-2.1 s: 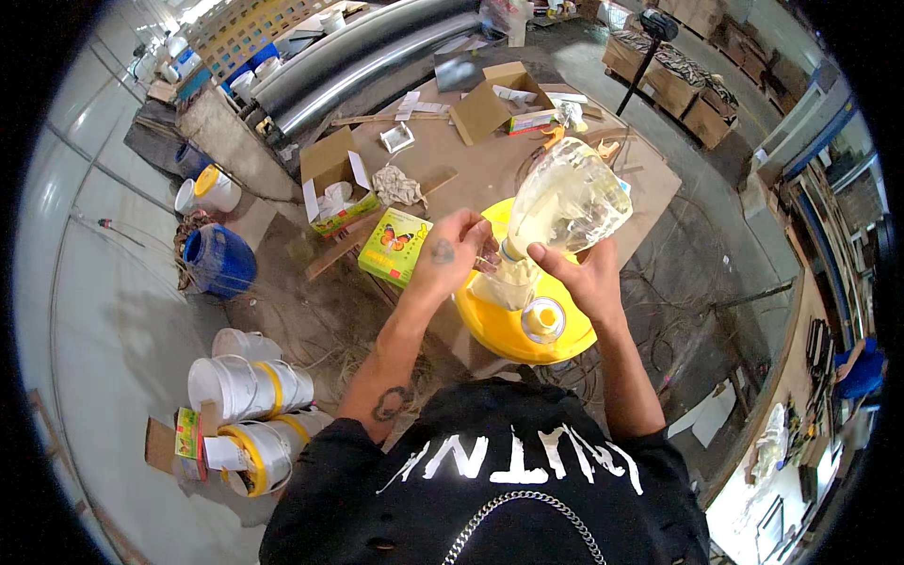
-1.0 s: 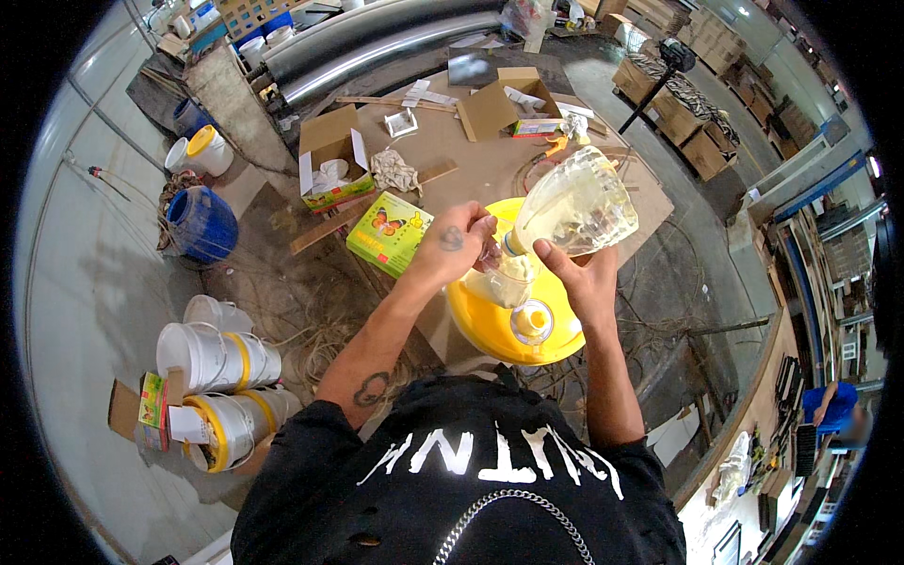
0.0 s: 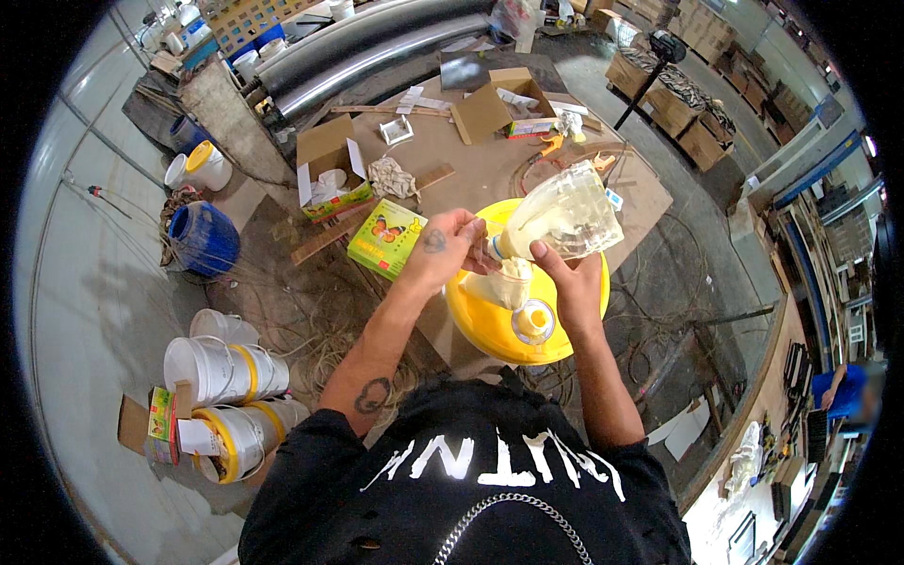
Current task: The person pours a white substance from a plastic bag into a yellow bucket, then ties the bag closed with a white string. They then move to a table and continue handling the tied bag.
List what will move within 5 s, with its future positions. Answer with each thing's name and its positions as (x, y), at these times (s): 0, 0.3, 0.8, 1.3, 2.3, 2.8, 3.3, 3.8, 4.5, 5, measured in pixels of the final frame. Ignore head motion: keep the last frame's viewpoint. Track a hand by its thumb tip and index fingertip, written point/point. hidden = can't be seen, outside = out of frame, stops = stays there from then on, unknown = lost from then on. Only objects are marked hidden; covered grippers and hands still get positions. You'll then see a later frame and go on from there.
small clear plastic bag of white paste: (504, 282) (505, 283) (504, 277) (501, 272) (502, 279) (507, 278) (496, 267) (500, 255) (523, 233) (525, 241)
cut clear plastic bottle funnel: (562, 216) (568, 213) (602, 201) (586, 279) (562, 304) stops
left hand: (482, 220)/(486, 233) (482, 221)/(488, 233) (482, 220)/(488, 230) (483, 215)/(487, 228) (484, 220)/(492, 233) (491, 222)/(493, 235) (475, 202)/(473, 214) (472, 243)/(466, 233) (480, 220)/(472, 219) (506, 218)/(504, 213)
right hand: (535, 243)/(545, 221) (569, 224)/(548, 215) (628, 209)/(584, 196) (569, 303)/(581, 279) (534, 333)/(561, 305) (613, 304)/(623, 285) (533, 239)/(535, 230) (559, 214)/(560, 209) (589, 220)/(591, 216) (545, 223)/(544, 207)

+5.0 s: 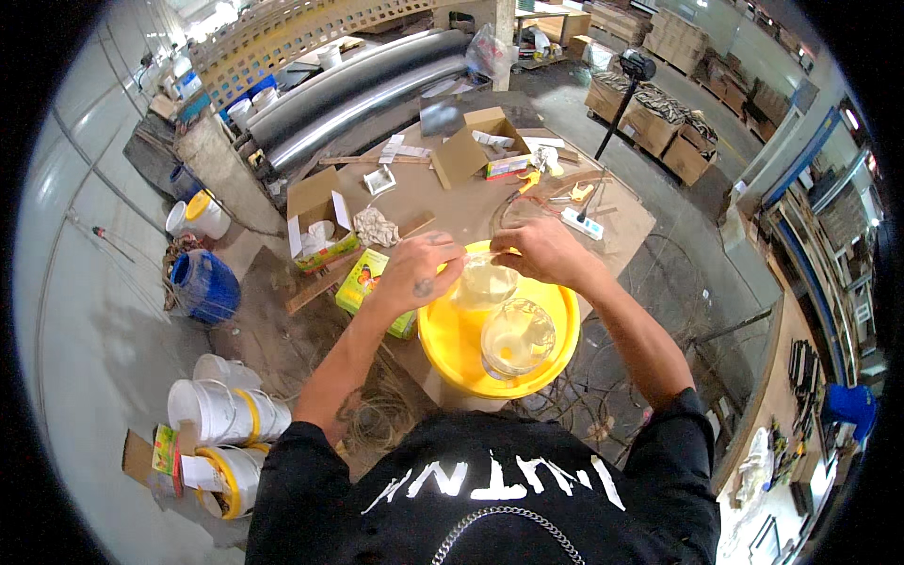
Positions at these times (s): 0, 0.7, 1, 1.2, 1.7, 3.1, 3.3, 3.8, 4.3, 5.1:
left hand: (463, 263)/(462, 258) (481, 259)/(475, 254) (469, 258)/(459, 255) (463, 260)/(454, 257) (458, 260)/(450, 253) (472, 232)/(474, 227) (474, 226)/(480, 224) (474, 228)/(466, 222) (475, 227)/(467, 219) (476, 231)/(477, 216)
right hand: (503, 264)/(502, 248) (498, 258)/(501, 250) (513, 258)/(515, 250) (516, 252)/(520, 246) (516, 257)/(513, 250) (502, 245)/(500, 240) (498, 247)/(497, 243) (508, 233)/(507, 230) (500, 235)/(498, 233) (500, 243)/(500, 238)

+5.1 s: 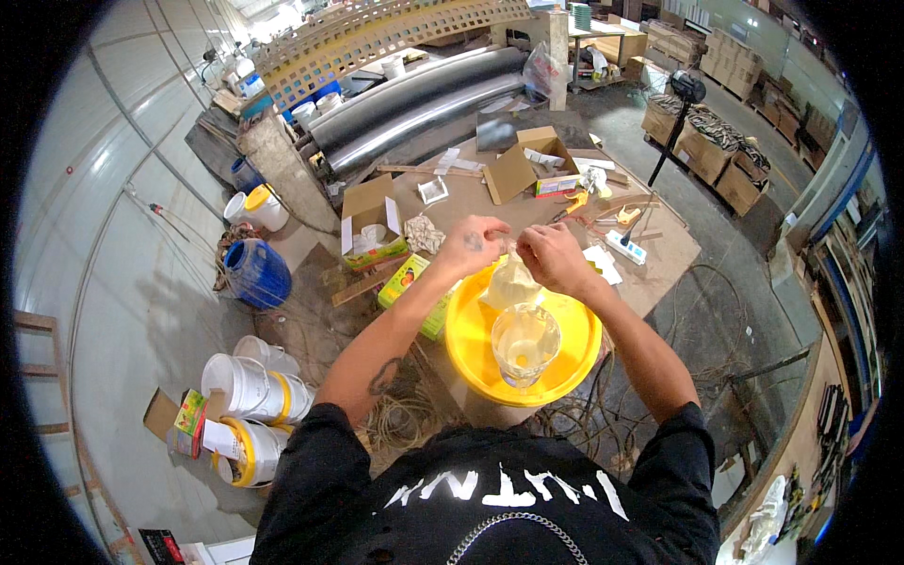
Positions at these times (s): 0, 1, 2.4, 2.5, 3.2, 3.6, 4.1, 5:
left hand: (503, 241)/(507, 227) (510, 257)/(512, 249) (505, 255)/(510, 240) (505, 255)/(510, 241) (501, 251)/(496, 247) (504, 251)/(497, 246) (512, 254)/(508, 252) (510, 262)/(515, 255)

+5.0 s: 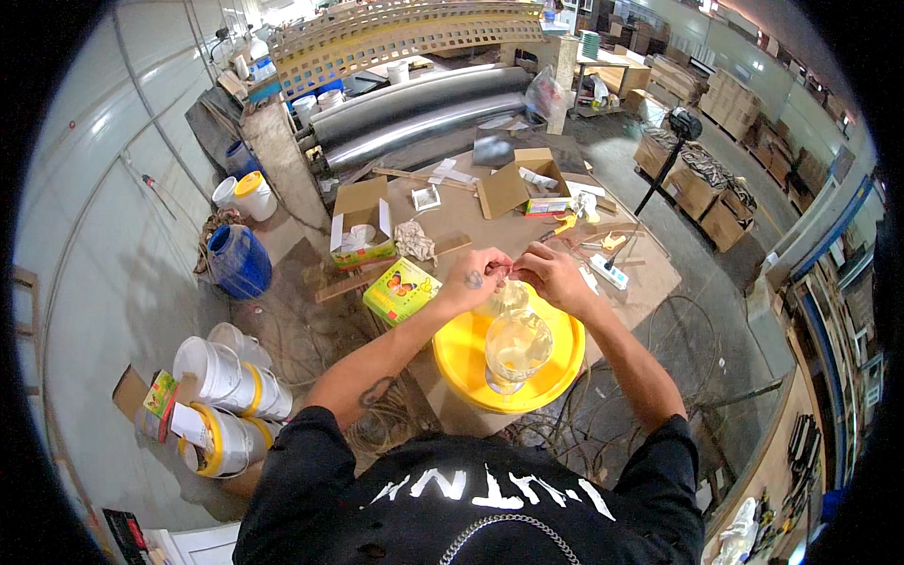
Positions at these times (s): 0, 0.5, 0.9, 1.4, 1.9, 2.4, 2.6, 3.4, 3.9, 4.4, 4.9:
small clear plastic bag of white paste: (507, 295) (513, 299) (511, 295) (502, 291) (509, 246) (314, 448) (293, 550) outside outside hidden hidden
left hand: (504, 272)/(508, 266) (511, 284)/(516, 271) (505, 270)/(510, 244) (486, 258)/(489, 239) (394, 316)/(408, 320) (318, 443)/(356, 402) (281, 531)/(286, 504) outside outside unknown
right hand: (518, 278)/(518, 269) (520, 278)/(526, 265) (516, 270)/(516, 259) (512, 276)/(506, 264) (512, 215)/(516, 209) (315, 423)/(310, 415) (285, 536)/(278, 528) outside unknown

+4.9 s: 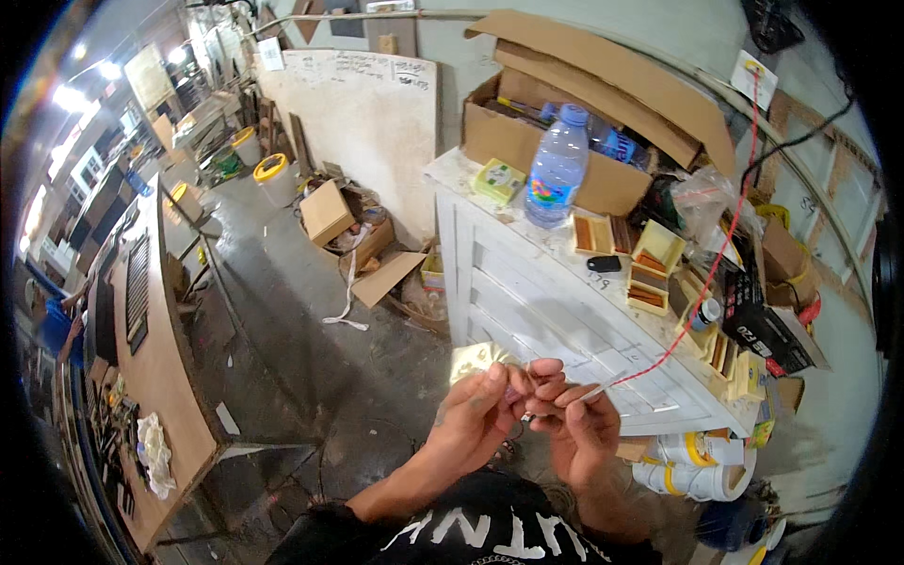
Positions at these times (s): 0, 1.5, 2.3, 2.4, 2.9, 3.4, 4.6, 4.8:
small clear plastic bag of white paste: (482, 364) (469, 388) (470, 390) (479, 395) (474, 391) (478, 394) (460, 396) (468, 397)
white string tie: (579, 400) (531, 409) (531, 452) (531, 454) (518, 422) (505, 451) (504, 417) (507, 422)
left hand: (491, 365)/(520, 397) (492, 429)/(517, 451) (505, 418)/(512, 435) (509, 420)/(513, 439) (506, 421)/(493, 442) (497, 420)/(496, 422) (489, 419)/(480, 438) (495, 421)/(485, 443)
right hand: (579, 406)/(566, 395) (553, 391)/(543, 384) (532, 428)/(533, 427) (531, 431)/(534, 431) (520, 431)/(528, 429) (513, 431)/(515, 427) (515, 415)/(510, 405) (521, 415)/(514, 408)

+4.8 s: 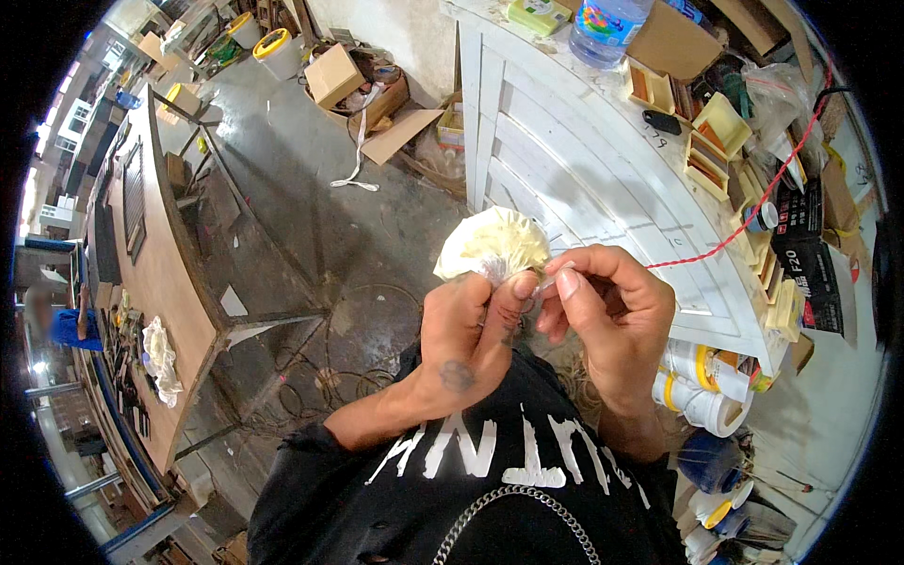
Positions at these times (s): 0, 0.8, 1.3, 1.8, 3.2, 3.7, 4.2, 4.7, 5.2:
small clear plastic bag of white paste: (492, 247) (496, 257) (491, 260) (494, 259) (510, 262) (492, 260) (490, 263) stops
white string tie: (544, 285) (549, 299) (546, 298) (549, 298) (569, 292) (563, 291) (559, 301) (558, 310) (559, 313)
left hand: (527, 283)/(510, 313) (528, 294)/(509, 322) (520, 298)/(515, 319) (523, 296)/(518, 319) (538, 287)/(529, 318) (537, 294)/(507, 328) (530, 297)/(503, 330) (533, 301)/(500, 338) (530, 302)/(500, 340)
right hand: (564, 277)/(555, 266) (570, 298)/(579, 277) (567, 295)/(561, 271) (570, 300)/(563, 288) (589, 300)/(580, 278) (573, 300)/(569, 286) (569, 302)/(560, 289) (571, 310)/(561, 300) (577, 311)/(558, 301)

